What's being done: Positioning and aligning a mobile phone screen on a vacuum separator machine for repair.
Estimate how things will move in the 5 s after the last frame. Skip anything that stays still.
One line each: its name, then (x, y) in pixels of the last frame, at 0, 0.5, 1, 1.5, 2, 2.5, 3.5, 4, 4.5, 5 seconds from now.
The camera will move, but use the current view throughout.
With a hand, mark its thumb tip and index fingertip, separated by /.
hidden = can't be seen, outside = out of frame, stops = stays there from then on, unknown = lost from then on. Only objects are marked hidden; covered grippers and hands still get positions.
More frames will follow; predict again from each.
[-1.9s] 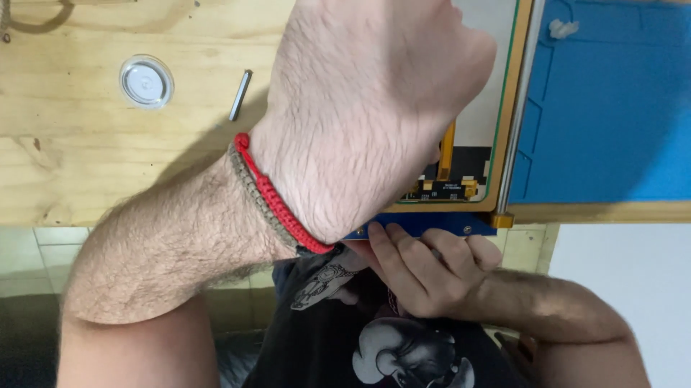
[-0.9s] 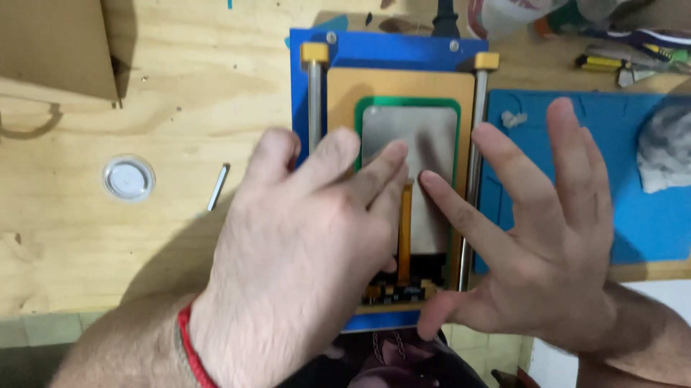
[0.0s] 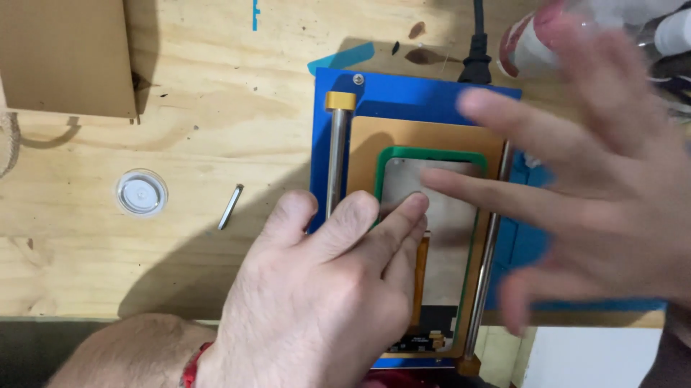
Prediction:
left hand: (397, 232)/(417, 199) (394, 236)/(417, 203) (387, 240)/(410, 203) (388, 246)/(410, 203) (388, 251)/(421, 209) outside/(451, 288) (450, 359)/(429, 284) outside/(438, 278) (395, 261)/(382, 250) (368, 242)/(401, 196)
right hand: (510, 340)/(433, 176) (503, 341)/(442, 186) (440, 380)/(441, 215) outside/(450, 285) outside/(437, 221) outside/(443, 222) outside/(400, 221) outside/(462, 253) outside/(455, 284) outside/(443, 337)

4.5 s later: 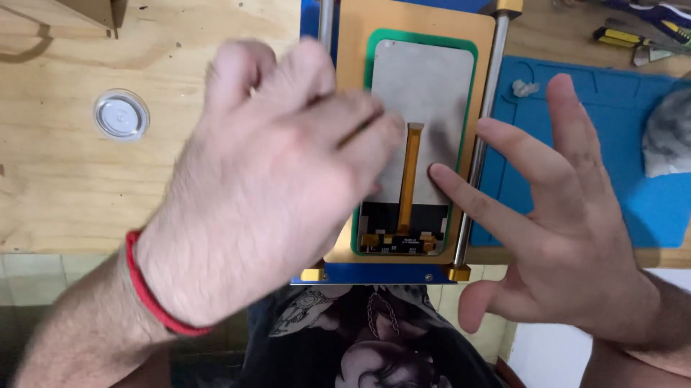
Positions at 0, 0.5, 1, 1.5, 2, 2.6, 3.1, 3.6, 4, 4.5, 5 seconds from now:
left hand: (377, 144)/(363, 126) (349, 117)/(382, 69) (357, 120)/(385, 72) (349, 116)/(381, 73) (373, 143)/(392, 67) (361, 146)/(396, 67) (348, 160)/(389, 68) (363, 175)/(389, 65) (369, 203)/(391, 61) (368, 209)/(395, 58) (370, 153)/(399, 48)
right hand: (461, 325)/(438, 177) (430, 363)/(426, 238) (423, 270)/(428, 100) (449, 374)/(436, 242) (380, 281)/(381, 121) (370, 369)/(386, 179) (379, 292)/(377, 109) (475, 362)/(448, 231) (431, 269)/(437, 106) (432, 318)/(444, 164) (438, 218)/(412, 53)

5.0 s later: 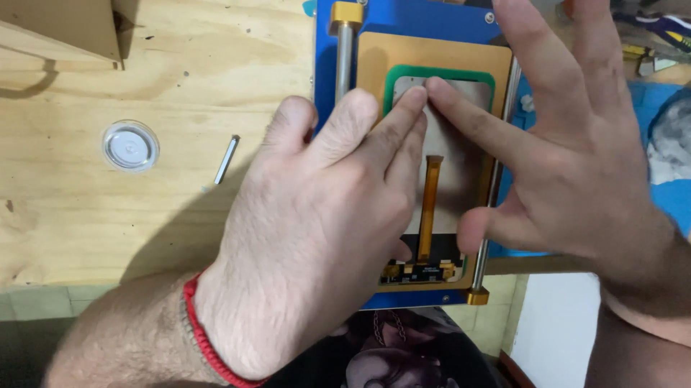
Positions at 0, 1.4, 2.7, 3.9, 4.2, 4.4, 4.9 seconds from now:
left hand: (390, 188)/(421, 88) (371, 197)/(413, 98) (374, 185)/(409, 104) (373, 126)/(375, 142) (373, 124)/(377, 157) (418, 75)/(364, 147) (401, 92)/(370, 131)
right hand: (461, 252)/(429, 85) (462, 378)/(460, 215) outside/(391, 195) outside/(435, 275) (377, 384)/(392, 202) outside/(392, 250) outside/(443, 230)

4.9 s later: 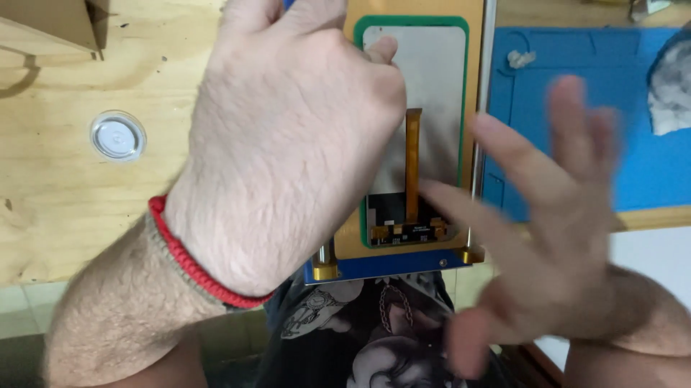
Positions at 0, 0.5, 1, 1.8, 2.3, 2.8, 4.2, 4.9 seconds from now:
left hand: (371, 52)/(344, 97) (357, 63)/(359, 101) (351, 91)/(361, 118) (418, 147)/(399, 135) (417, 124)/(401, 142) (370, 139)/(373, 50) outside outside
right hand: (462, 379)/(427, 191) (426, 262)/(450, 69) (433, 269)/(436, 80) (421, 277)/(442, 60) (405, 290)/(434, 97) (607, 375)/(508, 214) (477, 47)/outside (483, 47)/outside

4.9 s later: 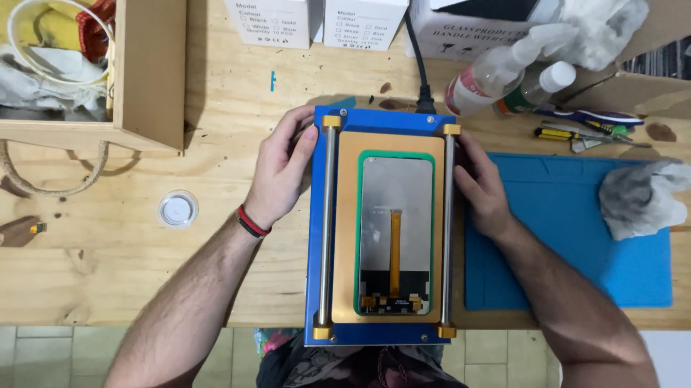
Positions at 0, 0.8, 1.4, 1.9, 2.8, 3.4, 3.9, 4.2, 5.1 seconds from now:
left hand: (309, 128)/(323, 107) (304, 128)/(320, 108) (305, 128)/(319, 107) (304, 135)/(316, 108) (307, 145)/(310, 107) (316, 143)/(315, 108) (329, 281)/(362, 188) (360, 281)/(385, 187) (265, 181)/(301, 144)
right hand: (457, 168)/(449, 127) (451, 169)/(445, 132) (447, 169)/(437, 139) (446, 170)/(440, 133) (452, 172)/(443, 137) (448, 171)/(434, 141) (514, 241)/(473, 178) (473, 275)/(414, 201) (522, 168)/(507, 138)

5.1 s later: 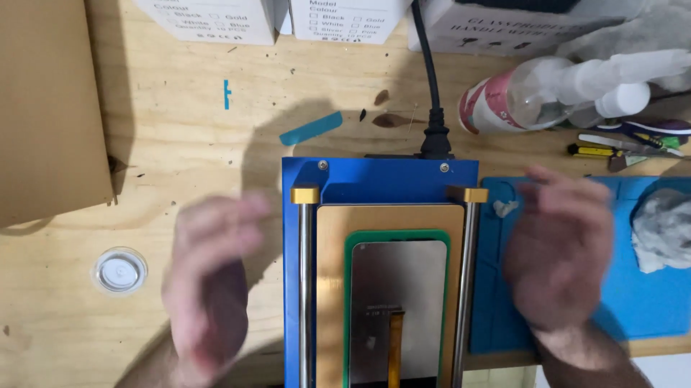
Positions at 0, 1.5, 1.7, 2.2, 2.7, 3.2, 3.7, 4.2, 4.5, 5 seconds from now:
left hand: (187, 369)/(256, 239) (238, 212)/(263, 151) (240, 209)/(262, 153) (234, 212)/(257, 155) (235, 212)/(261, 154) (240, 215)/(275, 153) (249, 212)/(279, 151) stops
right hand: (563, 257)/(544, 205) (470, 209)/(468, 168) (466, 204)/(465, 167) (447, 186)/(447, 167) (475, 198)/(474, 173) (475, 220)/(473, 169) (473, 230)/(466, 163) stops

